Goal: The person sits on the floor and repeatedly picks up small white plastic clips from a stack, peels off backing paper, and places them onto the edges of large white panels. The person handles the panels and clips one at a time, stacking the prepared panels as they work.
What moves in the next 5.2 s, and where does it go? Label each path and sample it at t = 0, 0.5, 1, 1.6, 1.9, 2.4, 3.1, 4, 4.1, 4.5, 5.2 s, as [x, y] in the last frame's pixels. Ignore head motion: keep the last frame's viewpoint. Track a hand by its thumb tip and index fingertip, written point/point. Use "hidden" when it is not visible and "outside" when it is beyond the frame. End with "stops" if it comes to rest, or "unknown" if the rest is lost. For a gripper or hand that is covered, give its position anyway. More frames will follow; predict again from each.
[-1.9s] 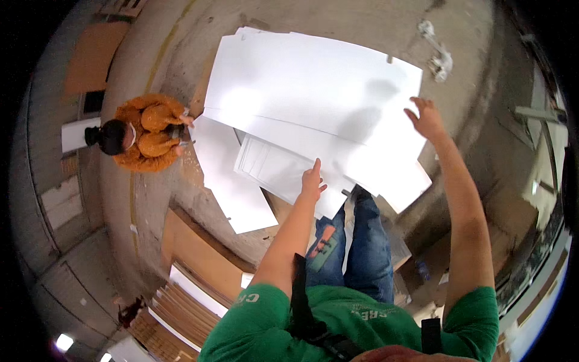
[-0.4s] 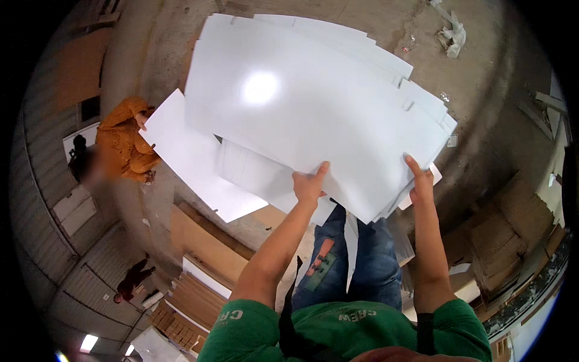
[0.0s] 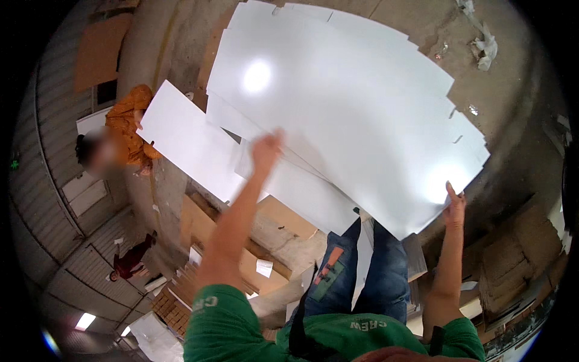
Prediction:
stack of white cardboard panels: [339, 113] [331, 113] [335, 117] [417, 199] [450, 195] [485, 245] [426, 253] [380, 218] [383, 216] [389, 209] [400, 222]
left hand: [280, 134]/[278, 150] [215, 47]/[218, 57] [184, 89]/[189, 98] [258, 67]/[261, 84] [391, 9]/[361, 22] [523, 81]/[505, 75] [501, 148]/[494, 146] [430, 154]/[428, 159] [431, 158]/[431, 161] [430, 156]/[429, 159] [449, 184]/[448, 179]
right hand: [448, 184]/[451, 182] [473, 180]/[467, 176] [486, 167]/[484, 169] [488, 270]/[476, 267] [475, 263]/[457, 269] [438, 333]/[426, 325] [363, 302]/[363, 294] [345, 278]/[348, 275] [345, 279]/[348, 276] [342, 277]/[345, 275] [377, 298]/[380, 295]

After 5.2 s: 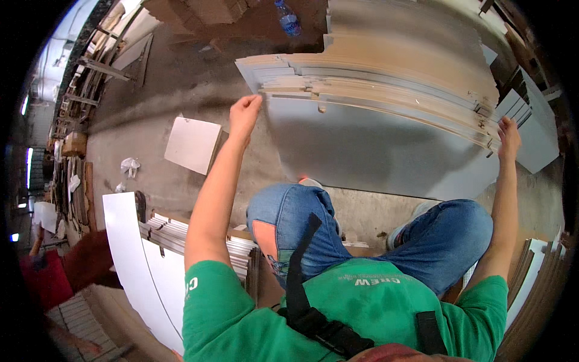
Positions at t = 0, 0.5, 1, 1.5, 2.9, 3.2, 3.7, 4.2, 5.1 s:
stack of white cardboard panels: [380, 140] [374, 156] [391, 156] stops
small white sticker sheet: [490, 265] [490, 265] [490, 265] [476, 271] [466, 203] [459, 197] [445, 202] [457, 205] [453, 215]
left hand: [261, 97]/[262, 100] [266, 95]/[264, 98] [269, 154]/[269, 153] [248, 190]/[250, 199] [440, 202]/[439, 178] [439, 201]/[437, 175] [424, 188]/[424, 178] [291, 274]/[291, 261] [269, 277]/[269, 267]
right hand: [511, 122]/[505, 119] [386, 195]/[384, 189] [474, 142]/[472, 136] [472, 279]/[469, 285] [457, 204]/[456, 179] [453, 199]/[455, 178] [440, 189]/[439, 181] [454, 185]/[452, 176] [450, 193]/[449, 186]

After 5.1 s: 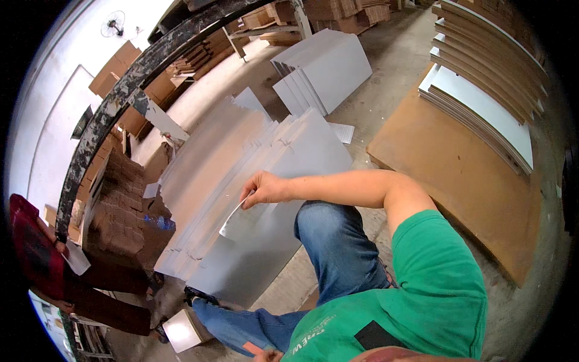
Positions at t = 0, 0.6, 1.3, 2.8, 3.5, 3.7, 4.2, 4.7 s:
small white sticker sheet: [240, 217] [253, 207] [243, 216] [268, 212] [256, 225] [255, 228] [243, 226] [207, 261]
left hand: [280, 358]/[277, 353] [196, 319]/[210, 328] [203, 256]/[208, 251] [260, 213]/[256, 207] [261, 221]/[257, 215] [260, 226]/[257, 219] [232, 229]/[232, 223] [198, 254]/[198, 255]
right hand: [245, 208]/[243, 205] [258, 198]/[256, 194] [239, 200]/[241, 196] [278, 198]/[274, 197] [258, 218]/[249, 220] [257, 219]/[248, 222] [226, 224]/[220, 229] [190, 253]/[186, 257]

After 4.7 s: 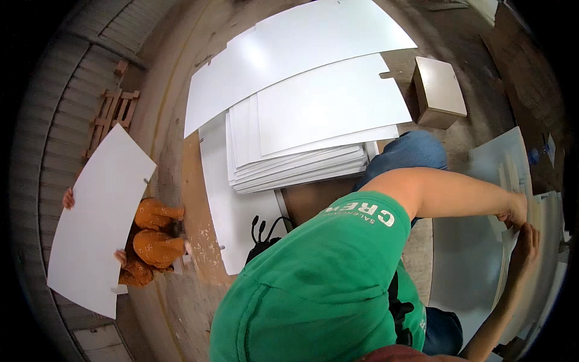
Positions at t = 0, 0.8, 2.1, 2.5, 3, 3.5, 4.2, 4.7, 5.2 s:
small white sticker sheet: [508, 235] [484, 134] [483, 147] [485, 144] [479, 129] [485, 148] [482, 143] [448, 120] [448, 123]
single white cardboard panel: hidden [471, 264] [446, 289] stops
left hand: [517, 232]/[516, 230] [488, 152]/[478, 126] [488, 158]/[480, 140] [485, 157]/[481, 134] [490, 160]/[479, 136] [490, 163]/[482, 140] [492, 160]/[475, 132] [478, 132]/[468, 116] [474, 128]/[466, 119]
right hand: [525, 233]/[526, 225] [469, 304]/[469, 304] [478, 301]/[483, 300] [484, 312]/[485, 316] [481, 302]/[485, 300] [483, 307]/[484, 312] [482, 302]/[489, 299] [486, 289]/[492, 284] [489, 290]/[496, 286]

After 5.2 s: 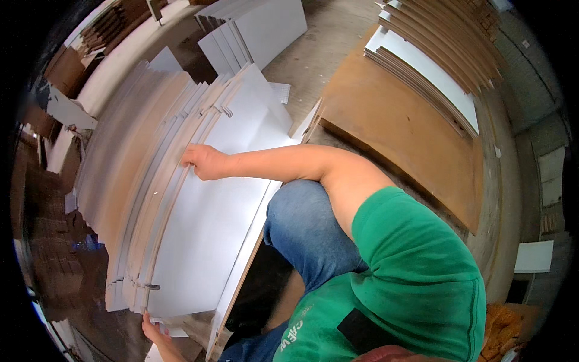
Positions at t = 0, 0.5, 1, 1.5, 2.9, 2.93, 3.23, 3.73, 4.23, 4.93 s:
small white sticker sheet: [167, 329] [171, 331] [170, 327] [171, 328] [120, 288] [128, 284] [168, 280] [180, 269] stops
left hand: [145, 312]/[146, 314] [149, 317]/[150, 317] [152, 319]/[151, 321] [153, 321]/[153, 321] [118, 322]/[107, 308] [123, 318]/[111, 303] [160, 303]/[146, 292] [170, 292]/[158, 281] [174, 290]/[161, 279] [175, 291]/[162, 280]
right hand: [198, 166]/[187, 167] [194, 179]/[186, 179] [198, 185]/[195, 182] [199, 187]/[194, 182] [205, 247]/[201, 232] [196, 255]/[191, 240] [239, 250]/[232, 242] [230, 255]/[226, 247] stops

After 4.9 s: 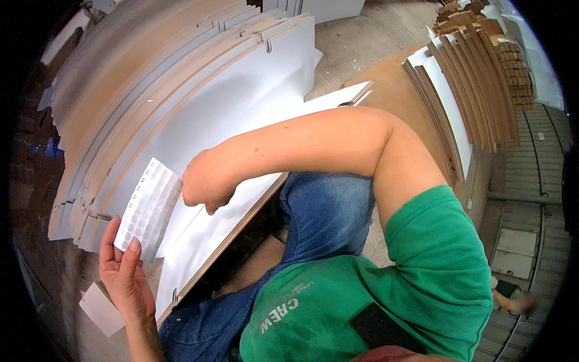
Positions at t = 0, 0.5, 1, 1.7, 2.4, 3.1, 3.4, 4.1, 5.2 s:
small white sticker sheet: [149, 210] [147, 210] [149, 207] [136, 216] [141, 214] [123, 233] [144, 222] [173, 223] [174, 236]
left hand: [134, 241]/[118, 220] [133, 244]/[116, 220] [139, 239]/[124, 216] [126, 246]/[108, 224] [130, 243]/[113, 222] [107, 241]/[88, 221] [124, 234]/[111, 213] [156, 229]/[147, 211] [160, 242]/[147, 212]
right hand: [216, 211]/[215, 196] [216, 211]/[212, 197] [211, 203]/[196, 196] [203, 189]/[201, 175] [207, 187]/[204, 174] [213, 167]/[200, 156] [200, 160]/[199, 148] [199, 153]/[195, 142] [204, 150]/[198, 141]

